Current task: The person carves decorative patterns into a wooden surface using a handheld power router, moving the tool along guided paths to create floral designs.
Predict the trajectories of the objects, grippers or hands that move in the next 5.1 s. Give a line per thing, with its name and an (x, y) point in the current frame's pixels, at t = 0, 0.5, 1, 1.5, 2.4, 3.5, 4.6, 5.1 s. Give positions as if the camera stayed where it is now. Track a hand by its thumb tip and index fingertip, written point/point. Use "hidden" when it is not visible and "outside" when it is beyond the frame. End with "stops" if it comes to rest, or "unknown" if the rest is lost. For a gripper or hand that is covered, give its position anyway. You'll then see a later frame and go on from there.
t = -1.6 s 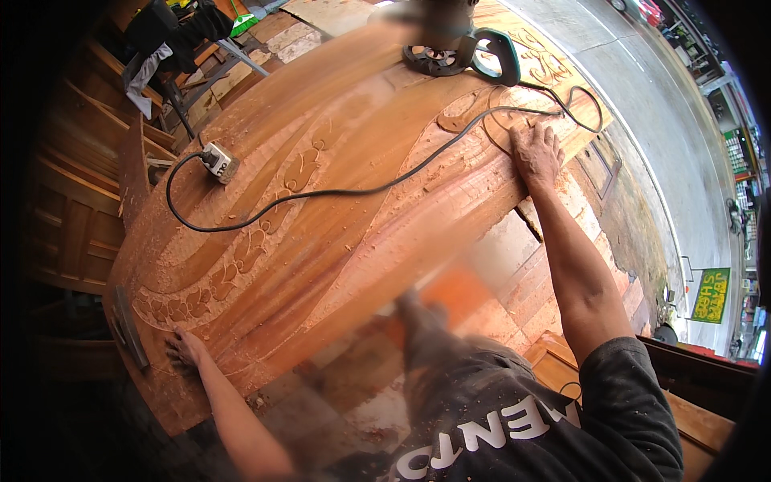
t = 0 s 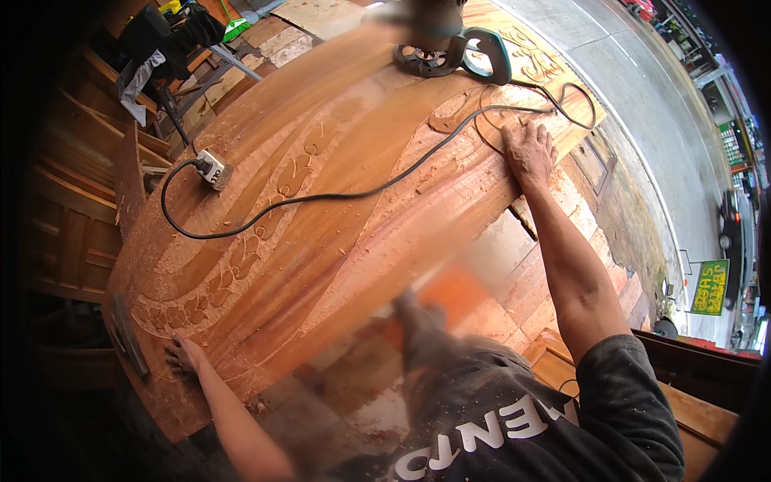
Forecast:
teal corded power router: (438, 34) (438, 34) (438, 34) (438, 34) (436, 58) (446, 57) (438, 56) (439, 55)
left hand: (174, 330)/(164, 345) (177, 331)/(167, 344) (171, 316)/(151, 309) (381, 18)/(385, 16) (398, 10)/(405, 23) (402, 9)/(415, 15) stops

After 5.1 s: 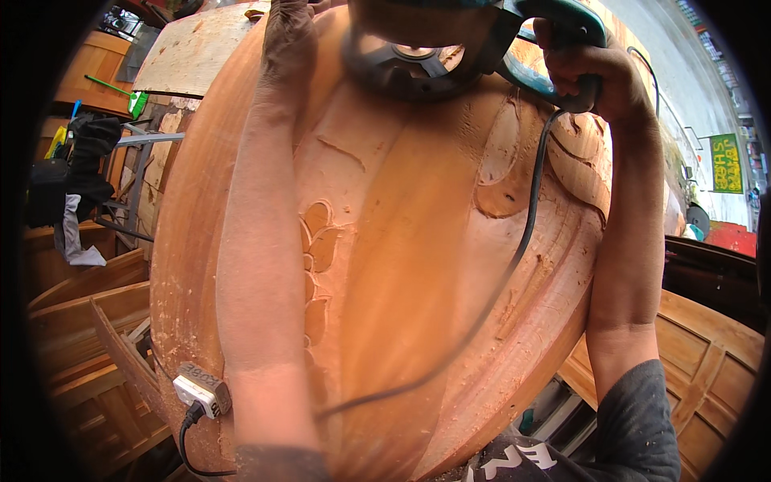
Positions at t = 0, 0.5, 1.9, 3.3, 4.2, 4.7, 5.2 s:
teal corded power router: (431, 31) (428, 35) (430, 41) (408, 38) (420, 50) (415, 56) (414, 61)
left hand: outside outside outside (243, 6)/outside outside outside outside
right hand: (561, 58)/(534, 38) (572, 68)/(526, 13) (563, 70)/(532, 37) (542, 68)/(533, 60) (555, 83)/(525, 43) (555, 89)/(531, 64) (559, 99)/(513, 33)

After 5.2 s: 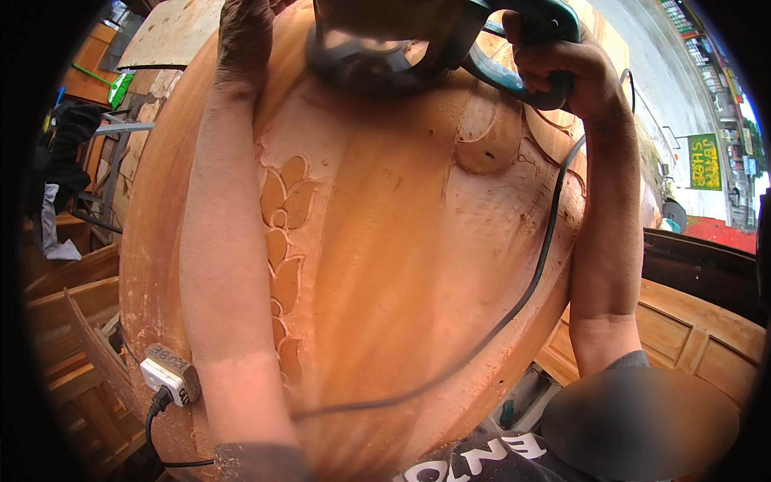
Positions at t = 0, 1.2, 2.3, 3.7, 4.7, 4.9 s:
teal corded power router: (398, 29) (388, 33) (372, 51) (358, 72) (358, 78) (354, 77)
left hand: outside outside outside (195, 21)/(231, 1) (169, 39)/(209, 9) (175, 31)/(217, 6)
right hand: (536, 61)/(493, 7) (526, 70)/(504, 45) (524, 79)/(499, 54) (512, 101)/(489, 74) (506, 106)/(484, 78) (505, 110)/(485, 83)

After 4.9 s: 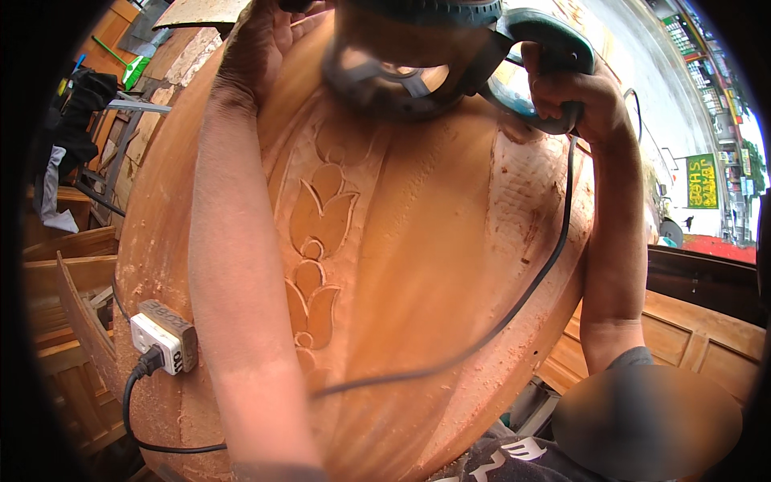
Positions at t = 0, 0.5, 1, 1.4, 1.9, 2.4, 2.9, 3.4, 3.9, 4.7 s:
teal corded power router: (419, 46) (419, 50) (424, 52) (417, 57) (426, 59) (427, 50) (432, 53) (436, 59) (431, 52) (437, 46)
right hand: (546, 84)/(527, 66) (544, 91)/(526, 69) (552, 93)/(531, 69) (552, 91)/(534, 74) (549, 91)/(530, 74) (551, 91)/(527, 66) (560, 96)/(534, 72) (565, 96)/(543, 75) (551, 83)/(532, 67) (559, 85)/(536, 63)

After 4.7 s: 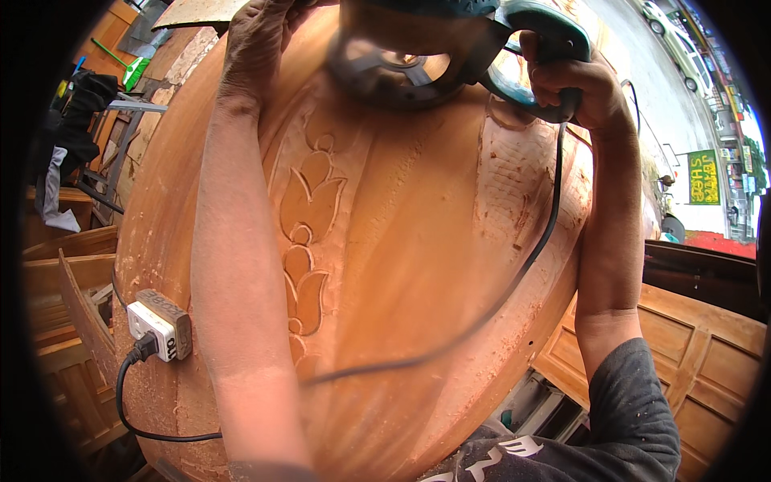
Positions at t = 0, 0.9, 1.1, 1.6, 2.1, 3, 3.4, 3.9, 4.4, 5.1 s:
teal corded power router: (422, 36) (428, 36) (422, 33) (417, 27) (421, 27) (432, 29) (420, 24) (424, 23) (433, 30) (442, 30)
right hand: (546, 71)/(523, 51) (551, 76)/(528, 55) (546, 73)/(523, 52) (536, 63)/(516, 45) (540, 65)/(519, 47) (555, 71)/(532, 52) (542, 57)/(517, 34) (538, 60)/(516, 36) (545, 61)/(519, 35) (551, 68)/(532, 47)

